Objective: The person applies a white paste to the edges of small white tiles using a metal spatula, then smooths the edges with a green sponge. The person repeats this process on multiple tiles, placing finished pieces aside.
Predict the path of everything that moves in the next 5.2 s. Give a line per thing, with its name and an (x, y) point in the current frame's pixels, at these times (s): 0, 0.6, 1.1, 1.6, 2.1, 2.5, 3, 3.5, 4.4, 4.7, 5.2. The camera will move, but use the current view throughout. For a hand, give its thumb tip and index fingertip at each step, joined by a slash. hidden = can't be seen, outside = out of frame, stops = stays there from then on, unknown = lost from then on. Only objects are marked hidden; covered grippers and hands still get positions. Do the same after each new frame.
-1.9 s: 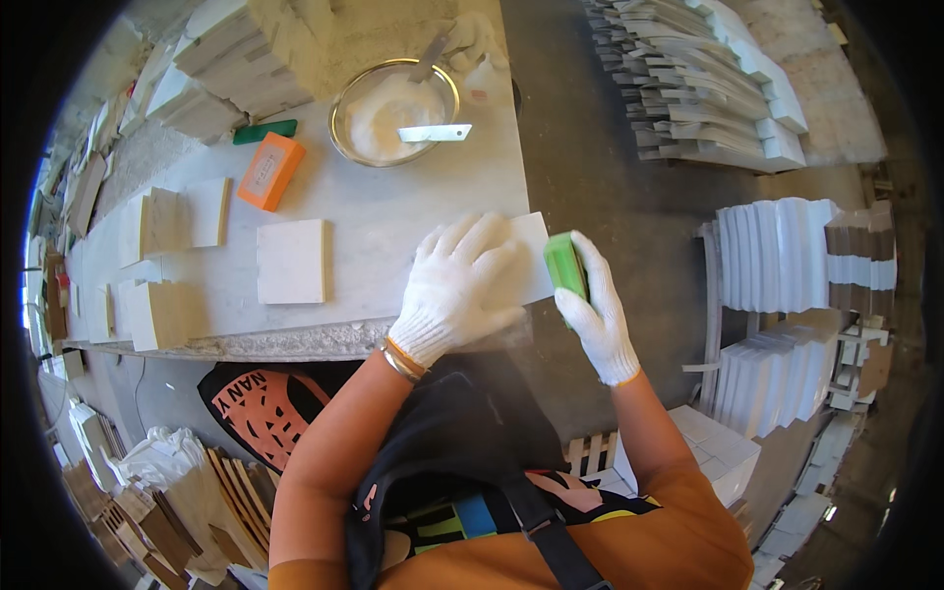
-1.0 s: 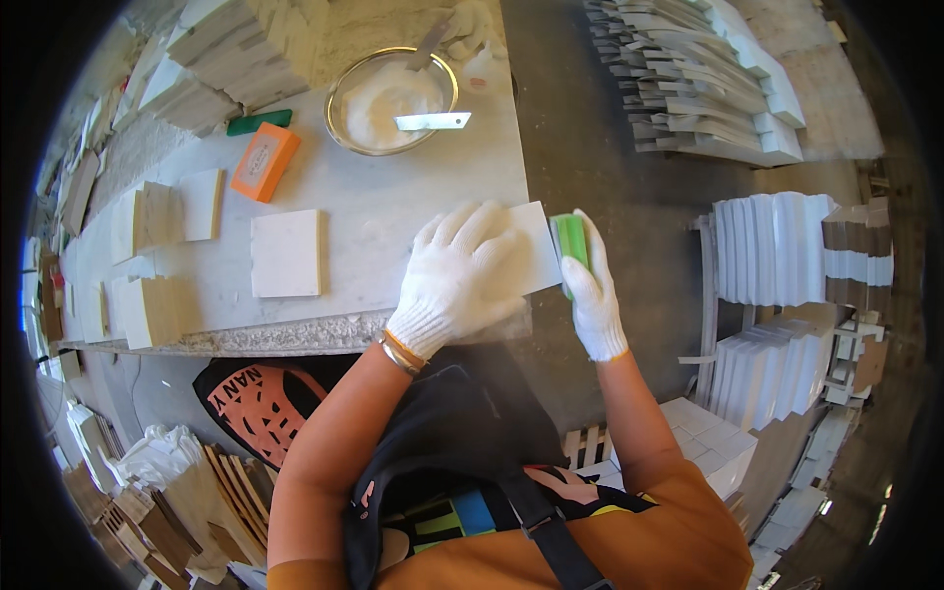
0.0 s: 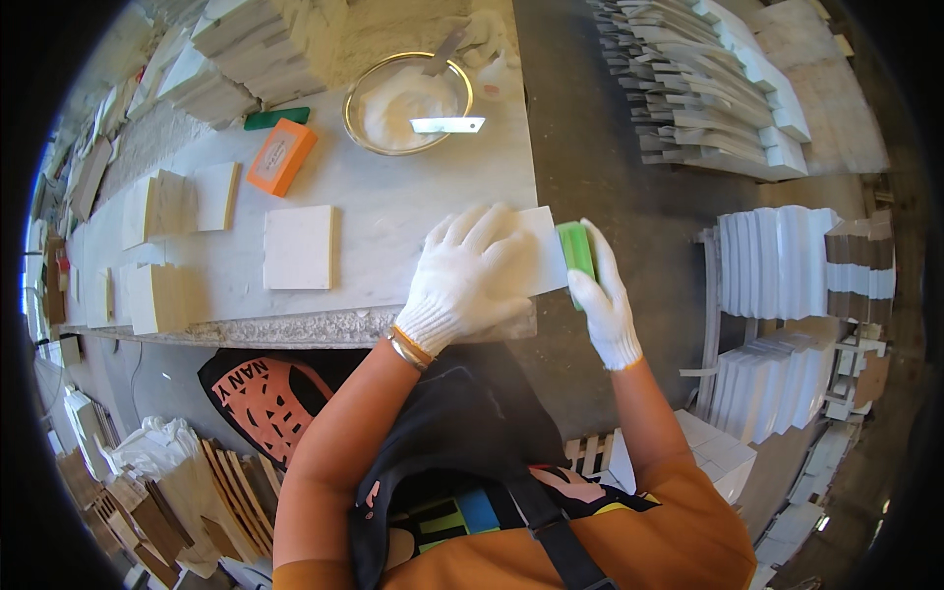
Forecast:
green sanding sponge: (575, 257) (565, 253) (559, 222) (561, 217) (561, 207) (565, 216) (560, 206) (565, 219) (568, 230) (575, 266) (568, 250)
right hand: (567, 276)/(581, 226) (558, 277)/(578, 226) (550, 246)/(568, 193) (554, 244)/(572, 194) (556, 227)/(568, 184) (562, 226)/(566, 185) (560, 218)/(567, 178) (562, 233)/(569, 192) (565, 249)/(579, 206) (568, 277)/(582, 231) (560, 270)/(576, 222)

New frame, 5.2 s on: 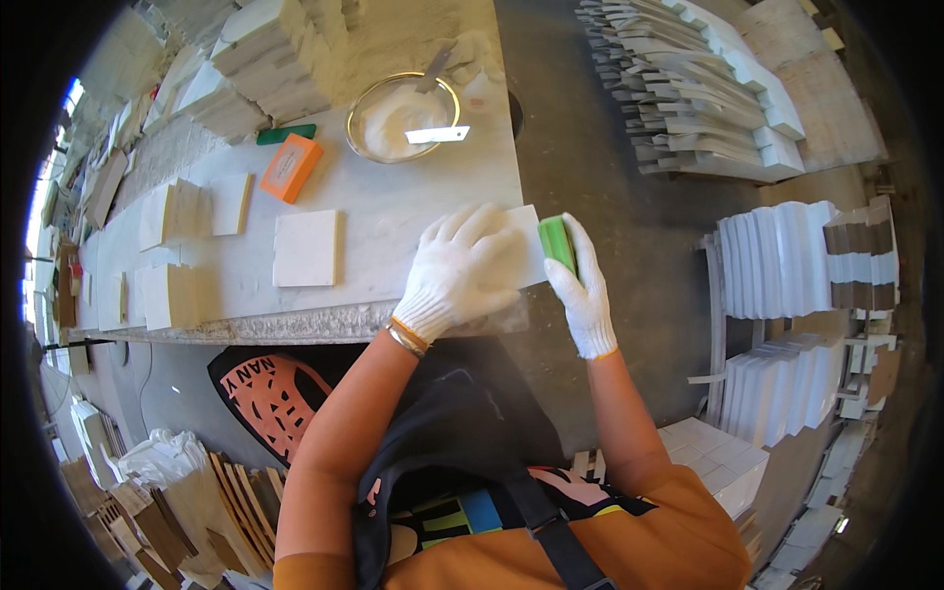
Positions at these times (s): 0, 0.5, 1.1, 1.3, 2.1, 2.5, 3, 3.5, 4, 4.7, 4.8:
green sanding sponge: (556, 248) (584, 264) (556, 265) (563, 242) (559, 236) (548, 261) (556, 260) (555, 246) (554, 223) (557, 191) (530, 195)
small white square tile: (506, 249) (500, 265) (505, 272) (507, 272) (505, 270) (504, 271) (507, 270) (504, 266) (503, 265) (490, 268) (467, 273)
left hand: (507, 292)/(509, 232) (510, 312)/(488, 247) (513, 309)/(522, 237) (515, 310)/(521, 236) (516, 305)/(518, 236) (516, 302)/(518, 234) (517, 302)/(517, 231) (518, 303)/(516, 227) (517, 300)/(515, 229) (502, 302)/(499, 228) (483, 306)/(473, 233)
right hand: (548, 265)/(564, 221) (592, 256)/(586, 234) (549, 274)/(576, 240) (554, 255)/(577, 225) (547, 255)/(576, 218) (539, 277)/(571, 231) (543, 278)/(573, 237) (544, 262)/(571, 222) (543, 240)/(571, 199) (550, 198)/(568, 163) (528, 203)/(545, 163)

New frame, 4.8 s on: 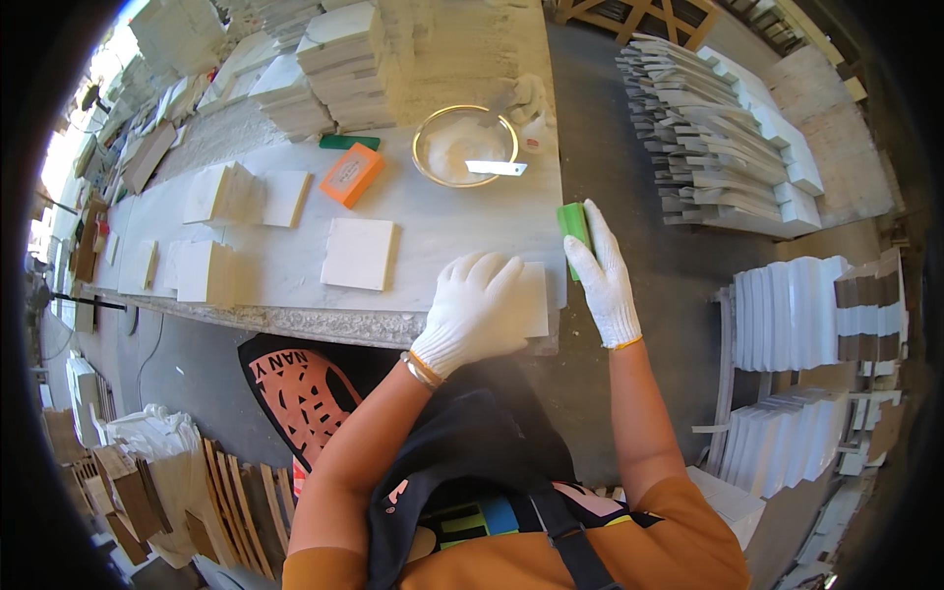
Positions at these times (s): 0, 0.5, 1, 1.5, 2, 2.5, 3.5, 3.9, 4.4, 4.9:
green sanding sponge: (574, 233) (486, 235) stops
small white square tile: (507, 298) (488, 319) (579, 346) (574, 349) (560, 370) (545, 366) (555, 358) (595, 317) (524, 355) (527, 355)
left hand: (517, 330)/(519, 262) (504, 354)/(480, 285) (592, 362)/(600, 293) (564, 345)/(569, 321) (552, 364)/(561, 341) (539, 364)/(547, 342) (515, 315)/(532, 321) (531, 371)/(544, 343) (500, 341)/(514, 321) (507, 341)/(519, 324)
right hand: (570, 240)/(587, 206) (519, 321)/(510, 304) (601, 355)/(592, 334) (591, 352)/(586, 333) (641, 291)/(631, 275) (599, 323)/(600, 307) (586, 354)/(576, 331) (616, 336)/(612, 311) (547, 384)/(542, 370) (560, 370)/(551, 362)

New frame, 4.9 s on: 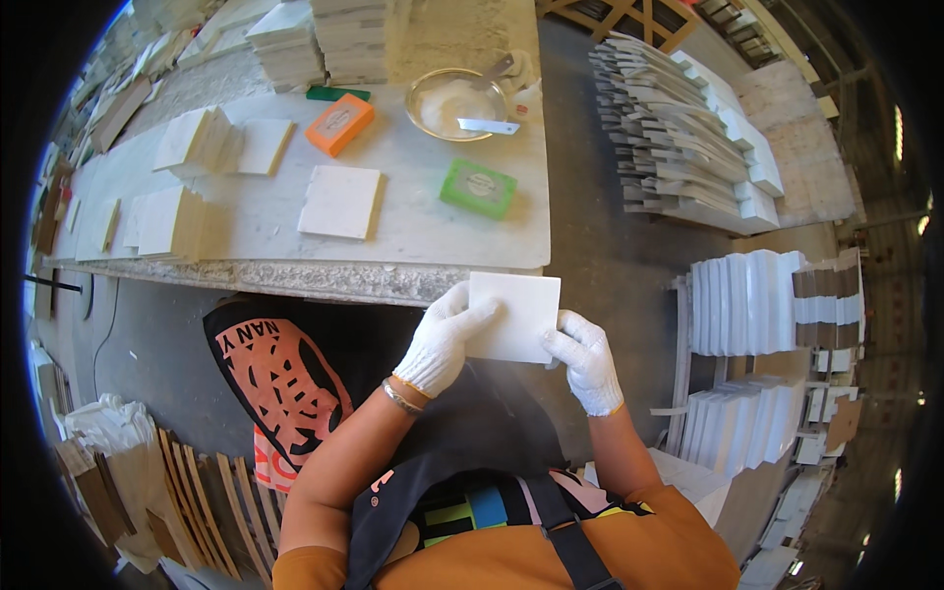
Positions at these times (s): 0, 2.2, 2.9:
small white square tile: (339, 202) (347, 206) (441, 258)
left hand: (494, 301)/(501, 287) (377, 232)/(314, 173) (452, 297)/(367, 222)
right hand: (546, 332)/(534, 326) (496, 293)/(486, 284) (474, 250)/(459, 230)

